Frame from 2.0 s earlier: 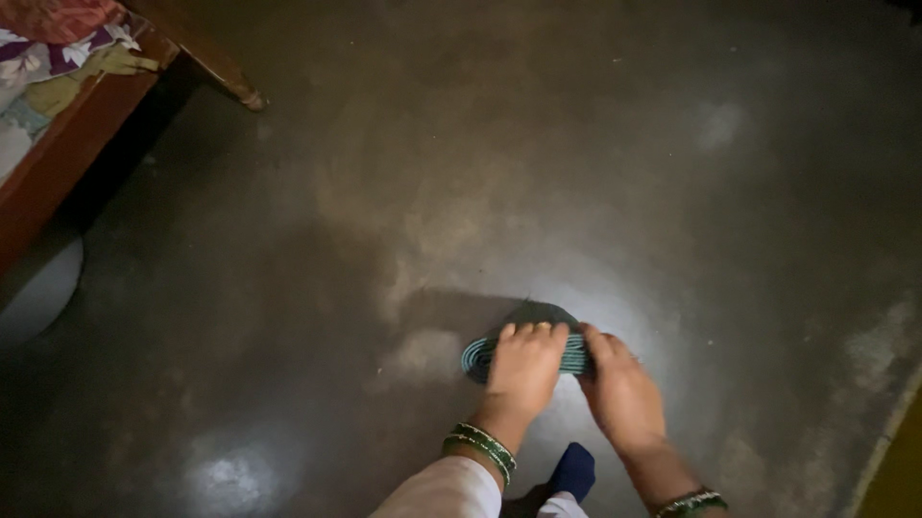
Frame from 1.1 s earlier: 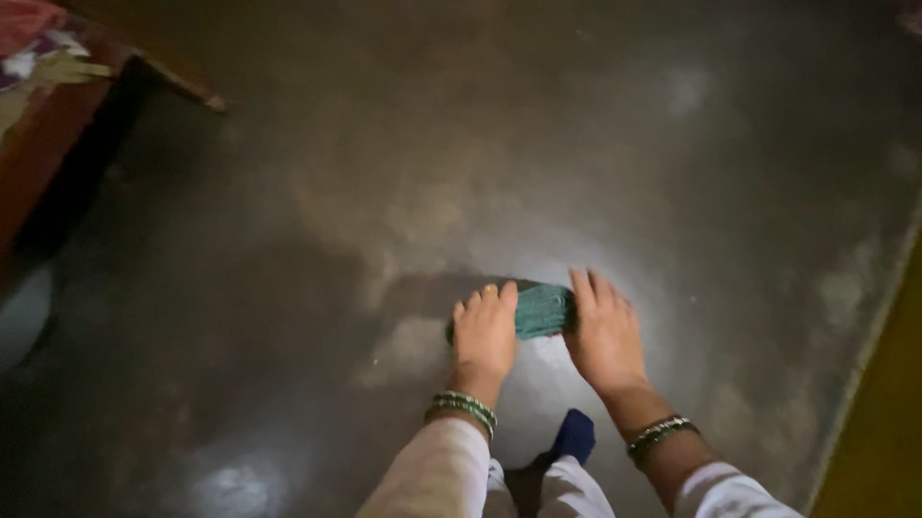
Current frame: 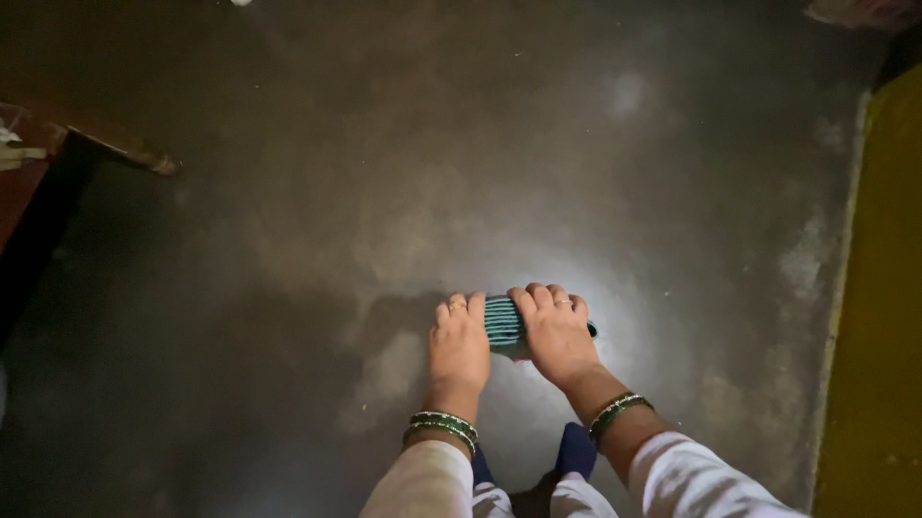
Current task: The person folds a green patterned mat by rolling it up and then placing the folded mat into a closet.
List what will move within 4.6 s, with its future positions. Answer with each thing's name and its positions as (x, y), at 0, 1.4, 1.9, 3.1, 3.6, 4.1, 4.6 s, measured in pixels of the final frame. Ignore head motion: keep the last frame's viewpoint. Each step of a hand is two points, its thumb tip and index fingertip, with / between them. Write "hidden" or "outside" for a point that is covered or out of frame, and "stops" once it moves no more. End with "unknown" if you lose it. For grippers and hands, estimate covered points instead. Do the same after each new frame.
green patterned mat with red edge: (509, 324) (503, 328) (505, 323) (539, 368) (641, 349) (857, 320) outside
left hand: (473, 326)/(477, 296) (473, 326)/(474, 295) (475, 321)/(475, 291) (516, 356)/(514, 285) (612, 254)/(660, 113) (861, 139)/outside outside
right hand: (515, 353)/(512, 293) (519, 352)/(510, 302) (520, 349)/(511, 297) (575, 349)/(575, 295) (717, 266)/(744, 133) outside outside

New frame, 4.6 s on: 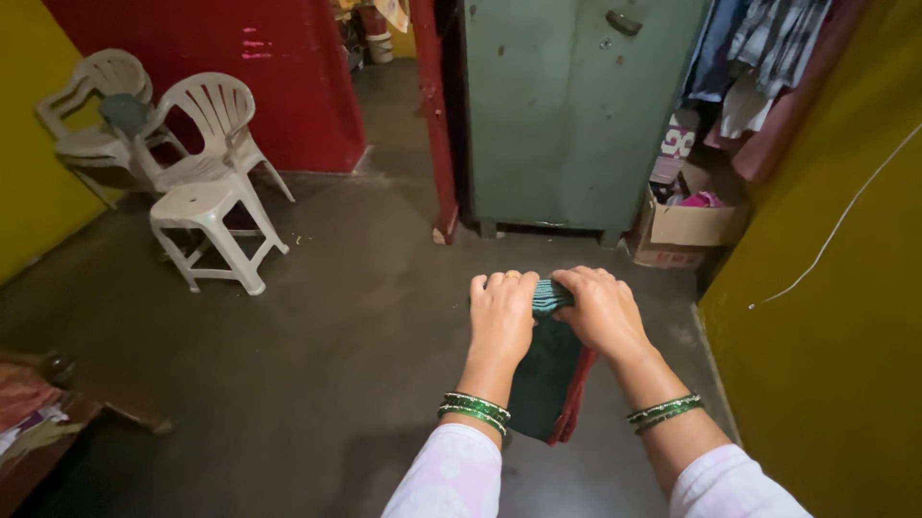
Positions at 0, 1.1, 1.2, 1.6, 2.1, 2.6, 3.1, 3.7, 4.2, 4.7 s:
green patterned mat with red edge: (549, 360) (599, 256) (607, 256) (645, 240) (674, 209) (677, 187) (685, 162) (719, 146) (723, 128) (740, 99)
left hand: (533, 315)/(534, 285) (597, 220)/(604, 189) (602, 219)/(608, 191) (643, 202)/(650, 172) (671, 178)/(678, 149) (678, 158)/(688, 125) (688, 137)/(699, 111) (719, 122)/(727, 98) (724, 101)/(731, 77) (745, 73)/(756, 47)
right hand: (560, 315)/(555, 278) (619, 223)/(622, 191) (627, 219)/(630, 188) (666, 199)/(670, 170) (692, 174)/(698, 148) (696, 154)/(701, 125) (706, 134)/(716, 111) (737, 117)/(744, 96) (742, 99)/(749, 78) (765, 64)/(775, 43)

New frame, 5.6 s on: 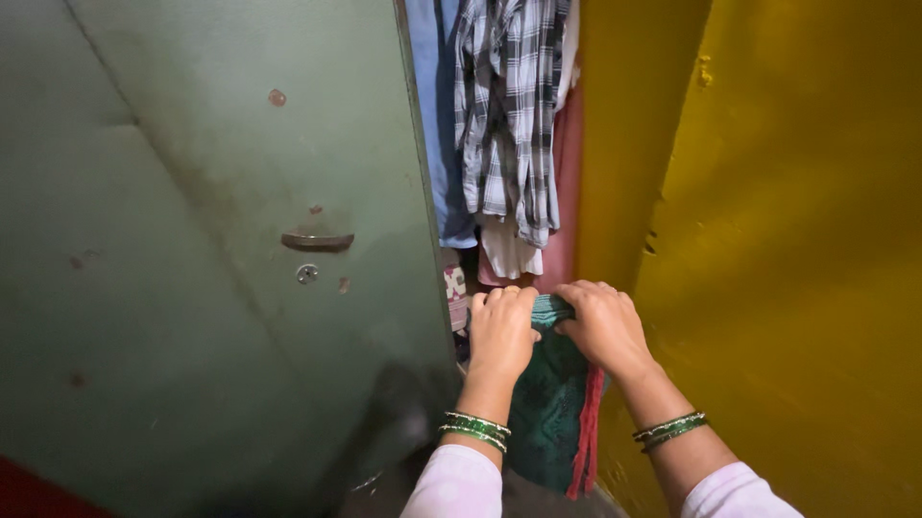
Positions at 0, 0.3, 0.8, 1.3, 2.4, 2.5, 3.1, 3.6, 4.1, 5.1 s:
green patterned mat with red edge: (552, 391) (555, 368) (552, 324) (538, 241) (487, 229) (489, 231) (471, 264) (474, 350) (499, 387) (481, 331)
left hand: (538, 335)/(533, 300) (539, 318)/(533, 286) (533, 280)/(528, 247) (522, 197)/(520, 163) (482, 195)/(477, 172) (480, 199)/(476, 176) (460, 238)/(456, 225) (438, 335)/(438, 341) (481, 342)/(472, 335) (476, 386)/(477, 348)
right hand: (561, 330)/(555, 293) (560, 311)/(550, 275) (554, 271)/(547, 241) (545, 190)/(540, 159) (497, 191)/(494, 165) (496, 192)/(492, 167) (475, 232)/(470, 213) (508, 324)/(493, 311) (512, 359)/(522, 351) (498, 390)/(486, 341)

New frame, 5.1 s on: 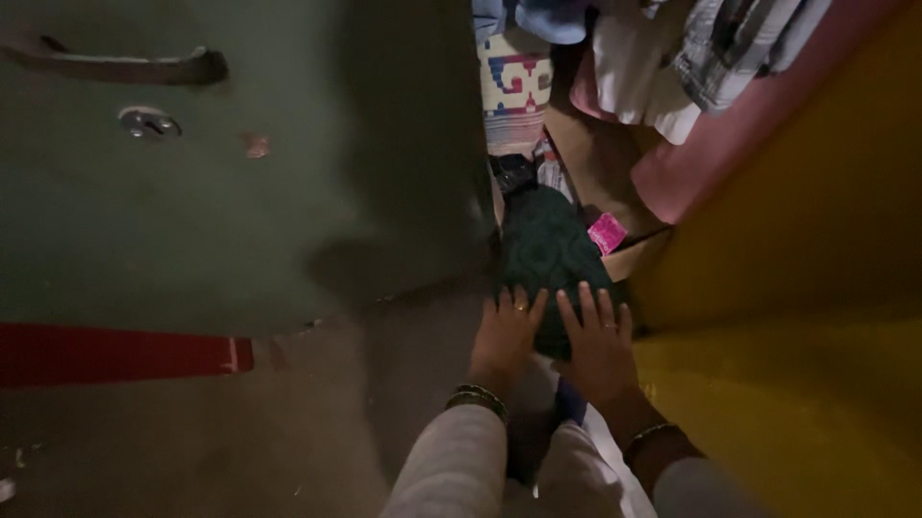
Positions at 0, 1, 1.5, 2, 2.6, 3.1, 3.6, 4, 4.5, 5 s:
green patterned mat with red edge: (553, 268) (560, 278) (557, 260) (557, 255) (561, 246) (580, 249) (587, 260) (593, 261) (608, 255) (615, 231)
left hand: (525, 346)/(539, 291) (531, 248)/(536, 218) (532, 224)/(532, 189) (529, 229)/(520, 193) (549, 244)/(561, 209) (555, 242)/(569, 209) (561, 251)/(579, 225) (567, 255)/(590, 231) (591, 229)/(604, 205) (596, 236)/(605, 200)
right hand: (555, 363)/(559, 292) (599, 258)/(597, 236) (591, 230)/(589, 189) (585, 252)/(580, 198) (598, 229)/(591, 187) (606, 286)/(607, 245) (604, 296)/(606, 252) (605, 297)/(607, 265) (626, 289)/(630, 256) (601, 281)/(618, 239)

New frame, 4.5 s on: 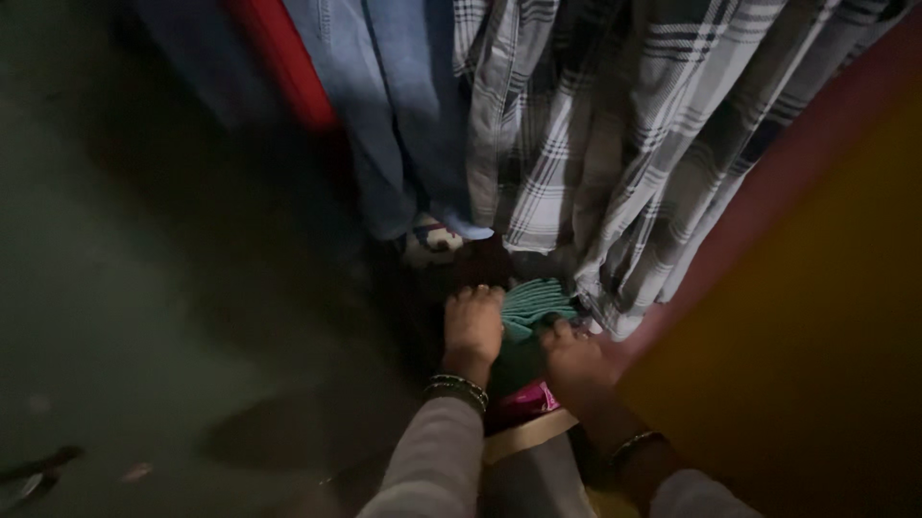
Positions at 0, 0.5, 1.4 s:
green patterned mat with red edge: (521, 334) (519, 308) (485, 300)
left hand: (498, 318)/(499, 292) (505, 319)/(499, 283) (465, 303)/(467, 282)
right hand: (551, 359)/(540, 326) (526, 361)/(524, 315) (506, 343)/(492, 296)

